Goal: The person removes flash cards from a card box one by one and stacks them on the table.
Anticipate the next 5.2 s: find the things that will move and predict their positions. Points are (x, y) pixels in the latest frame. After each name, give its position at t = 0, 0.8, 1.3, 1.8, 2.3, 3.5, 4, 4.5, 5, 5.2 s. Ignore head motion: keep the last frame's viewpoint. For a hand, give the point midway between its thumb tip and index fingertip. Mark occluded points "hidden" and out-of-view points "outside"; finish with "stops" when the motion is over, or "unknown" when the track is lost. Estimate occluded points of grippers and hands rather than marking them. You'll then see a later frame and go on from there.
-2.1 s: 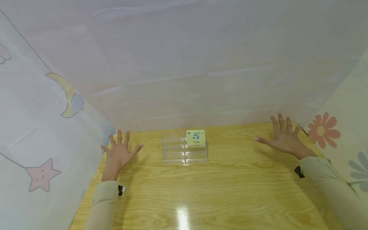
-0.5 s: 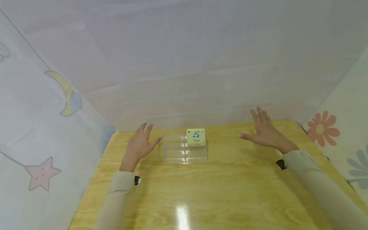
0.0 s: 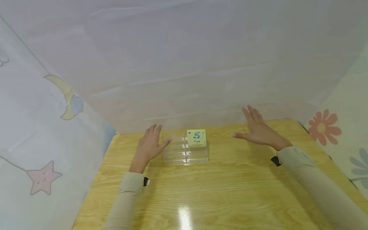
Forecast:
left hand: (169, 132) (176, 133) (180, 137) (182, 139) (182, 143) stops
right hand: (244, 121) (233, 121) (226, 123) (220, 126) (214, 128) (205, 136) stops

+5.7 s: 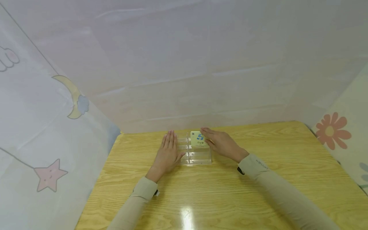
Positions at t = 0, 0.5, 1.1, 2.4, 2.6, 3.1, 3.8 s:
yellow flash card with blue 5: (200, 140) (201, 140) (200, 140) (200, 138) (201, 137) (205, 130) (219, 127)
right hand: (207, 137) (208, 135) (208, 136) (210, 132) (210, 130) (216, 124) (231, 119)

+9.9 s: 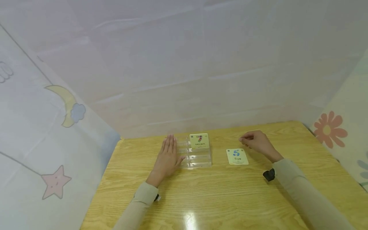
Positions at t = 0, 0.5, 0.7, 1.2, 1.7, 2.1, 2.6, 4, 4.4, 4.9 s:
right hand: (244, 140) (241, 137) (239, 136) (237, 133) (232, 130) (228, 132) (225, 132) (210, 140) (207, 141) (205, 142)

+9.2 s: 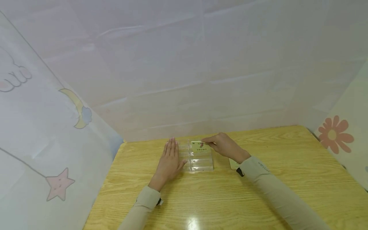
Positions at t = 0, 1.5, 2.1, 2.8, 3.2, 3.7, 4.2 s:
yellow flash card with purple 7: (201, 147) (201, 144) (201, 141) (200, 140) (199, 138) (203, 138) (211, 139)
right hand: (208, 144) (208, 139) (209, 135) (209, 135) (209, 133) (214, 131) (223, 131)

